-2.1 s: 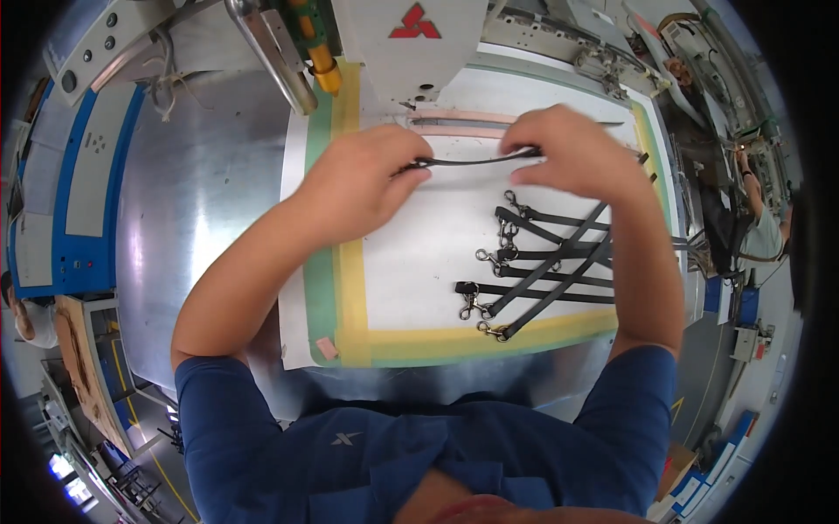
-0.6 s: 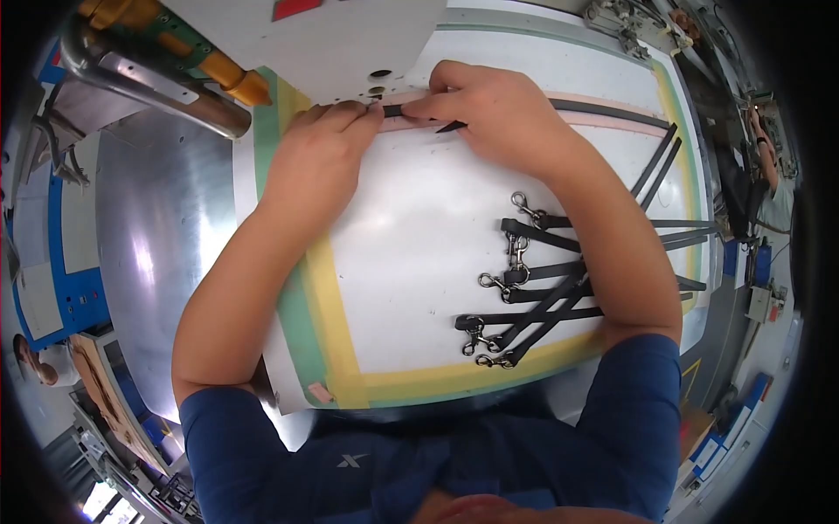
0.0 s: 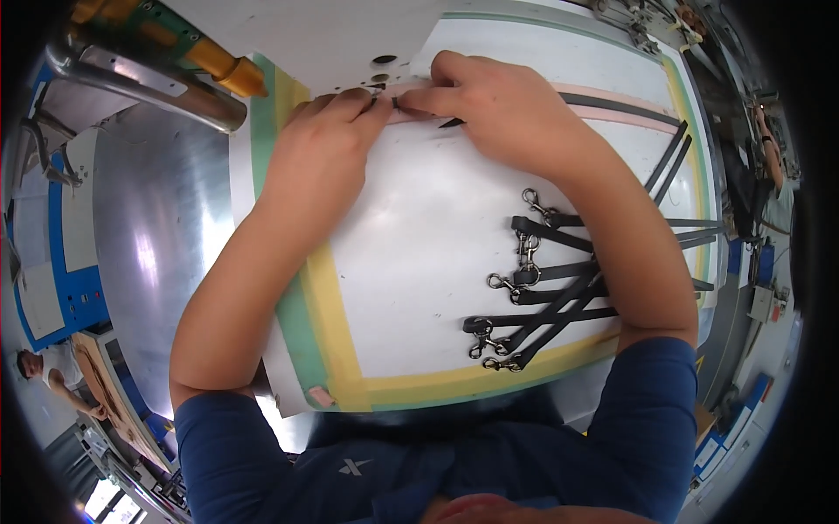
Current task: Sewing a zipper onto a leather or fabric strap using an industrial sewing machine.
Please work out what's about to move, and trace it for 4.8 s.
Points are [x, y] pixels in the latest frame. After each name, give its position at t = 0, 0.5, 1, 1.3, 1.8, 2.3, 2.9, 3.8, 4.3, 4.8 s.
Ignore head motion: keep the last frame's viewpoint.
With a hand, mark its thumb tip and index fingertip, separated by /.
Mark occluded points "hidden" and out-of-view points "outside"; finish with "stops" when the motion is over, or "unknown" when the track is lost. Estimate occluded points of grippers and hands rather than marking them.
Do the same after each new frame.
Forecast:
black strap with metal snap hook: [564, 98] [574, 100] [530, 94] [541, 93] [553, 95] [540, 95] [555, 97] stops
small black thread snips: [454, 122] hidden hidden hidden hidden hidden [464, 135] [451, 139] stops
left hand: [348, 132]/[384, 99] [351, 136]/[385, 99] [342, 132]/[379, 96] [335, 131]/[373, 95] [335, 134]/[370, 97] [349, 138]/[376, 94] [378, 145]/[378, 117] [385, 150]/[369, 104] stops
right hand: [471, 105]/[414, 101] [410, 98]/[437, 73] [549, 93]/[580, 75] [626, 108]/[650, 90] [671, 123]/[695, 120] [678, 131]/[677, 124] [469, 138]/[456, 104] [474, 128]/[460, 112] [470, 127]/[456, 108] [472, 130]/[451, 100]

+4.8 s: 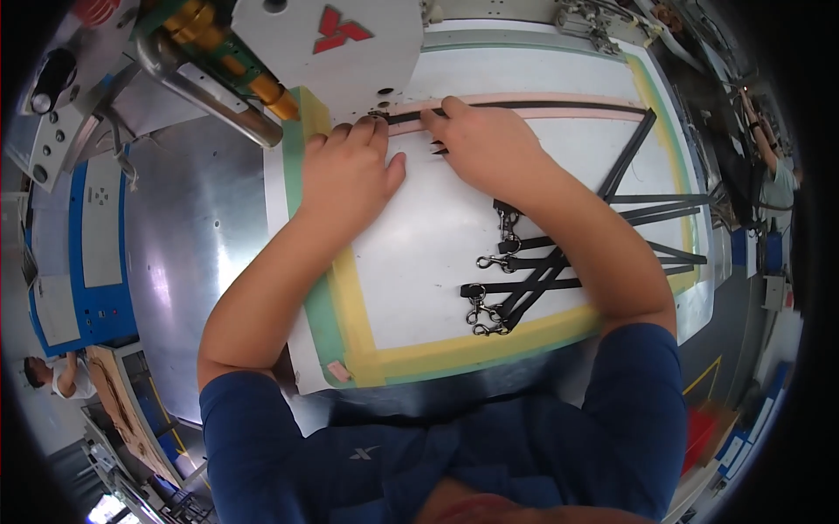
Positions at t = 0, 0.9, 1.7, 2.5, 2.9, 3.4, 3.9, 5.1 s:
small black thread snips: [440, 148] [440, 143] [482, 131] [518, 127] [551, 126] [552, 127] [601, 125] [608, 127]
left hand: [396, 160]/[380, 125] [400, 156]/[390, 128] [402, 155]/[397, 127] [451, 153]/[437, 109] [472, 149]/[449, 112] [517, 144]/[495, 103] [538, 142]/[513, 104] [588, 145]/[571, 108]
right hand: [458, 140]/[440, 119] [451, 139]/[438, 114] [491, 135]/[474, 113] [528, 131]/[517, 112] [567, 125]/[555, 114] [565, 124]/[557, 120] [614, 127]/[603, 120] [621, 129]/[612, 125]

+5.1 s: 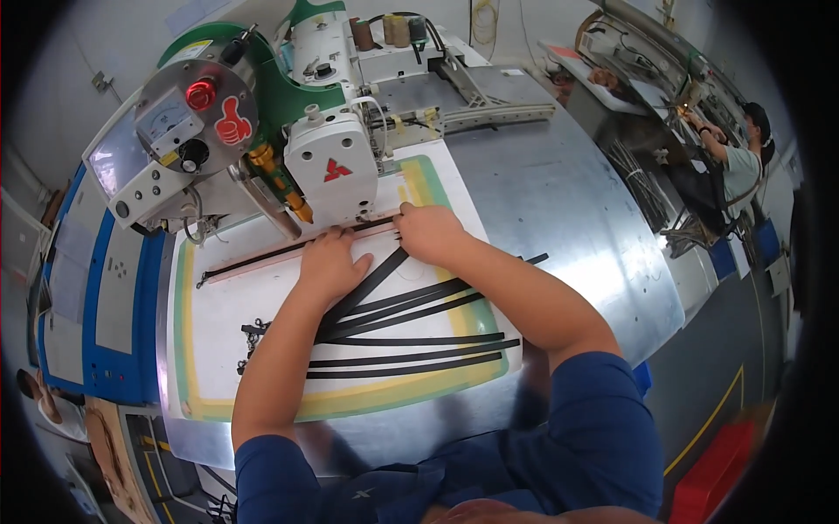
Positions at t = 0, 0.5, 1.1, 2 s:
black strap with metal snap hook: [302, 245] [285, 250] [278, 252] [304, 243]
left hand: [367, 259]/[354, 232] [373, 259]/[358, 230] [365, 260]/[349, 233] [326, 275]/[312, 243]
right hand: [410, 232]/[409, 230] [404, 241]/[397, 230] [403, 239]/[389, 227] [428, 214]/[421, 205]

